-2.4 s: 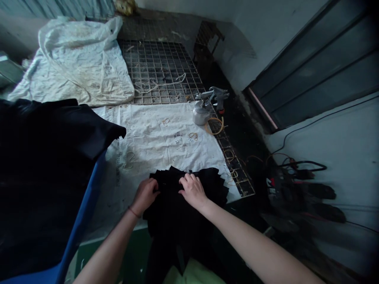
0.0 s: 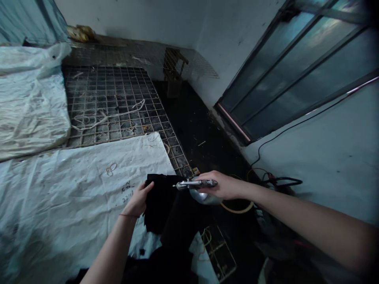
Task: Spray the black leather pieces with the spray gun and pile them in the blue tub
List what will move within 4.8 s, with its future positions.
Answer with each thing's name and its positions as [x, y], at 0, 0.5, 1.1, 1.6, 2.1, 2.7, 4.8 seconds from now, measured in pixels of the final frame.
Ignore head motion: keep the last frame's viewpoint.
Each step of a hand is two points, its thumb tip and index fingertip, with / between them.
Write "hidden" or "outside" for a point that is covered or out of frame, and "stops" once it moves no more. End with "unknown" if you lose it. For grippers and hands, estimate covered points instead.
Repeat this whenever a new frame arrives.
silver spray gun: [200, 189] [206, 185] [207, 181] [203, 181] [206, 181] [209, 196] hidden
black leather piece: [172, 209] [178, 213] [181, 211] [181, 212] [179, 210] [176, 210] hidden
left hand: [155, 183]/[157, 184] [159, 187]/[161, 186] [162, 189]/[163, 187] [163, 188]/[164, 186] [160, 188]/[163, 186] [158, 189]/[163, 187] unknown
right hand: [198, 191]/[195, 189] [204, 189]/[203, 188] [204, 185]/[207, 186] [200, 181]/[203, 181] [204, 184]/[205, 184] [207, 201]/[208, 200] unknown

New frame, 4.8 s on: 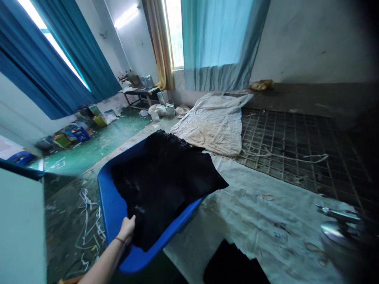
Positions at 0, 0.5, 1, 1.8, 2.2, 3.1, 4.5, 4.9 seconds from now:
silver spray gun: hidden hidden [296, 215] [284, 223] stops
black leather piece: [151, 201] [154, 191] [157, 180] hidden hidden hidden hidden hidden
black leather piece: [234, 268] [234, 268] [234, 268] [234, 268] [234, 268] outside outside outside

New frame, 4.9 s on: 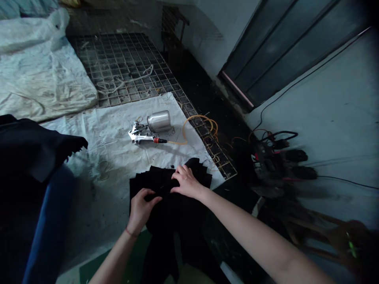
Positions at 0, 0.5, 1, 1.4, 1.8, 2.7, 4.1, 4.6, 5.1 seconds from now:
silver spray gun: [150, 129] [150, 129] [150, 129] [150, 129] [150, 129] [150, 129] [220, 96] [204, 95] [208, 97]
black leather piece: [169, 207] [168, 213] [167, 206] [166, 207] [166, 204] [172, 206] [177, 131] stops
left hand: [160, 196]/[154, 195] [157, 200]/[152, 199] [151, 195]/[149, 183] [151, 197]/[151, 192] [153, 191]/[151, 176] [159, 196]/[156, 192] [163, 120]/[172, 120] [160, 121]/[169, 120] [160, 119]/[169, 119]
right hand: [171, 191]/[173, 180] [177, 197]/[179, 193] [172, 191]/[167, 177] [172, 188]/[172, 181] [177, 188]/[176, 174] [154, 153]/[154, 141] [230, 85]/[223, 93] [208, 87]/[209, 91] [213, 90]/[216, 94]

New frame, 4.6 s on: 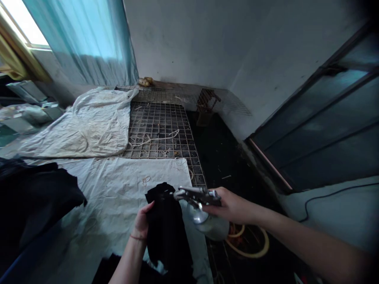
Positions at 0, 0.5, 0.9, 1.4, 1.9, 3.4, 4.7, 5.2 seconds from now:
silver spray gun: [202, 207] [205, 212] [203, 215] [197, 201] [195, 205] [193, 208] [168, 228] [168, 228]
black leather piece: [166, 225] [167, 225] [166, 227] [164, 231] [165, 229] outside hidden hidden
left hand: [156, 203]/[166, 205] [156, 203]/[166, 204] [156, 204]/[164, 205] [155, 211]/[157, 209] [155, 209]/[158, 207] [96, 248]/[116, 244] unknown
right hand: [203, 210]/[206, 210] [208, 217]/[213, 219] [207, 219]/[210, 223] [199, 206]/[203, 208] [194, 205]/[198, 207] [195, 215]/[192, 204] outside/[36, 244] outside

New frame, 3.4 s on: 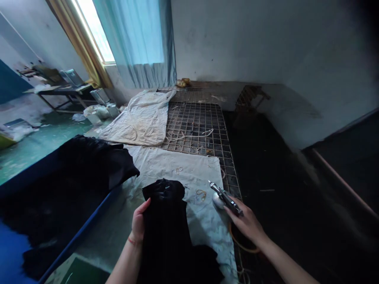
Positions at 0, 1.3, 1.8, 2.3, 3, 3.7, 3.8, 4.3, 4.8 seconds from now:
silver spray gun: [223, 201] [197, 214] stops
black leather piece: [166, 229] outside outside [32, 197] [32, 195] hidden hidden hidden hidden
left hand: [152, 199]/[166, 200] [2, 189]/[21, 188] outside outside [55, 268]/[71, 253] [147, 236]/[150, 235] [141, 244]/[145, 244] [145, 234]/[143, 235] [144, 226]/[146, 228]
right hand: [226, 205]/[223, 196] [111, 211]/[120, 188] [19, 200]/[33, 192] unknown

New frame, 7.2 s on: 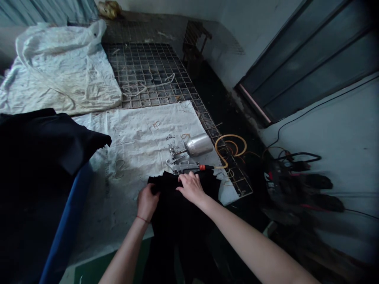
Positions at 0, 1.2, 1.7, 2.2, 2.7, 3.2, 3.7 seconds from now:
silver spray gun: [191, 154] [191, 154] [191, 154] [215, 136] [288, 95] [289, 84] [286, 84]
black leather piece: [176, 211] [180, 212] [183, 212] [191, 176] [224, 112] [228, 105] [237, 107]
left hand: [158, 191]/[155, 184] [162, 188]/[156, 182] [168, 190]/[165, 190] [178, 158]/[188, 158] [209, 95]/[222, 90] [215, 89]/[225, 84] [225, 89]/[236, 87]
right hand: [178, 188]/[180, 183] [182, 188]/[181, 177] [189, 167]/[184, 160] [221, 139]/[216, 133] [317, 80]/[289, 89] [310, 69]/[291, 75] [304, 65]/[289, 73]

